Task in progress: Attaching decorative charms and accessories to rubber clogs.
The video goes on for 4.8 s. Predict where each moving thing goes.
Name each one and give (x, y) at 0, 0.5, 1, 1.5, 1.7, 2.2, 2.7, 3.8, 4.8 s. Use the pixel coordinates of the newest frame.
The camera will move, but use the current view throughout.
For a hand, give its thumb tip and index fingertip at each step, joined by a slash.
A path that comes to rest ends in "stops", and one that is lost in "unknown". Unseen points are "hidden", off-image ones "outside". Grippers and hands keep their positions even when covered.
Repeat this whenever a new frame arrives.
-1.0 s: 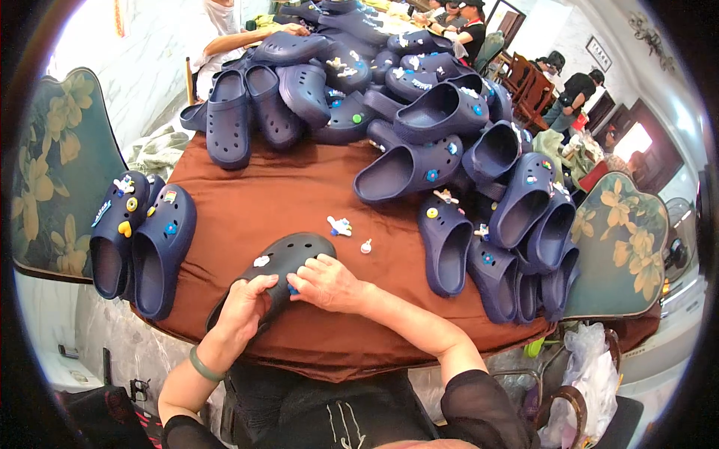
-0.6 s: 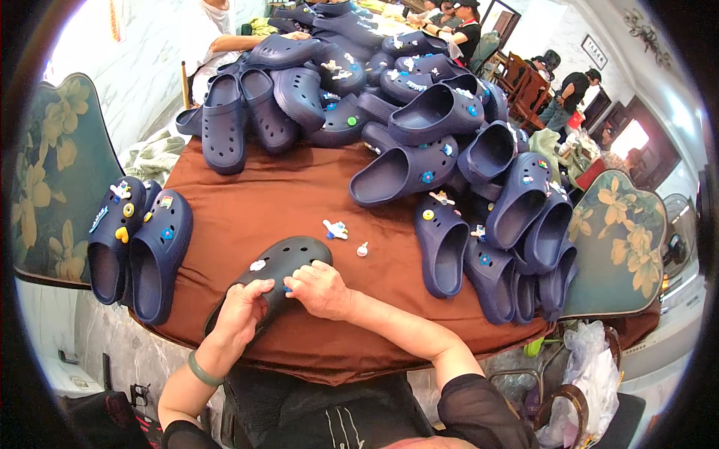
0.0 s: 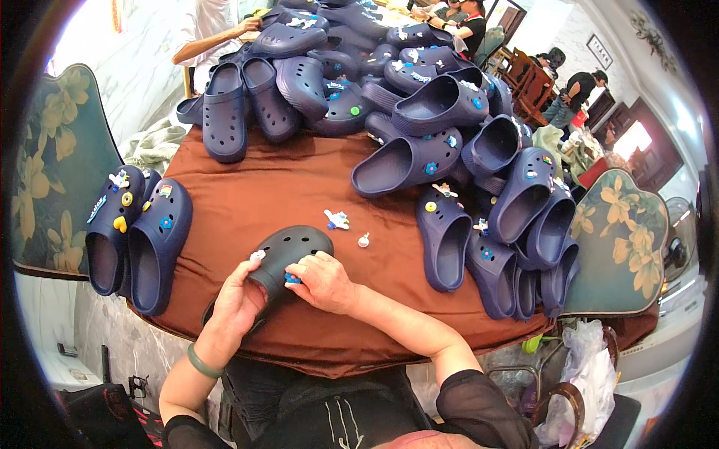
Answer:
black rubber clog: (272, 275) (273, 275) (271, 286) (272, 286) (275, 284) (270, 293) (273, 279) (247, 275) (241, 280)
white and pink flower charm: (258, 255) (258, 255) (267, 265) (260, 263) (264, 261) (268, 269) (357, 275) (378, 274) (378, 274)
white and blue figure charm: (337, 220) (337, 220) (337, 220) (337, 220) (337, 220) (337, 220) (337, 220) (313, 211) (276, 237)
left hand: (254, 256)/(263, 251) (261, 267)/(265, 254) (271, 283)/(272, 262) (266, 275)/(268, 262) (266, 275)/(268, 261) (269, 282)/(271, 264) (265, 260)/(276, 253) (268, 283)/(273, 262) (271, 286)/(275, 265)
right hand: (290, 285)/(289, 270) (294, 281)/(294, 269) (268, 274)/(263, 259) (259, 260)/(267, 256) (259, 254)/(268, 252) (265, 267)/(271, 260) (349, 268)/(356, 267) (331, 214)/(323, 207) (300, 236)/(288, 228)

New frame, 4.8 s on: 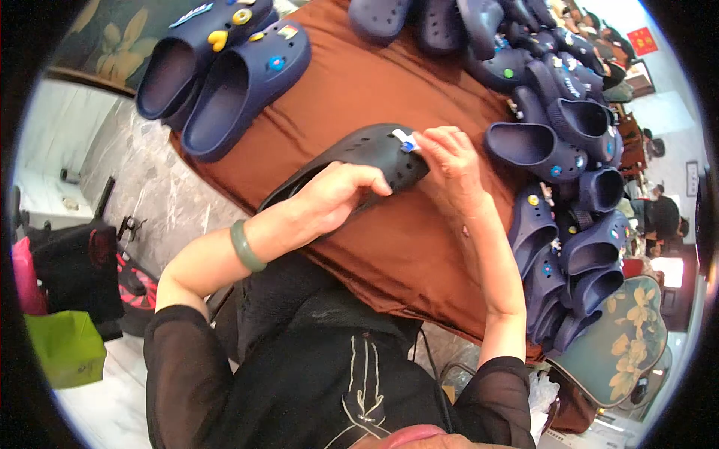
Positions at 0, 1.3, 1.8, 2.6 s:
black rubber clog: (345, 164) (387, 172) (376, 172) (384, 210)
white and pink flower charm: (465, 231) (466, 222) (452, 209) (437, 207)
white and blue figure charm: (406, 140) (441, 147) (440, 149) (467, 219)
left hand: (380, 188)/(392, 168) (405, 178)/(416, 159) (402, 161)/(409, 153) (427, 256)/(436, 228)
right hand: (422, 152)/(418, 137) (472, 222)/(475, 213) (447, 212)/(450, 205) (440, 214)/(441, 204)

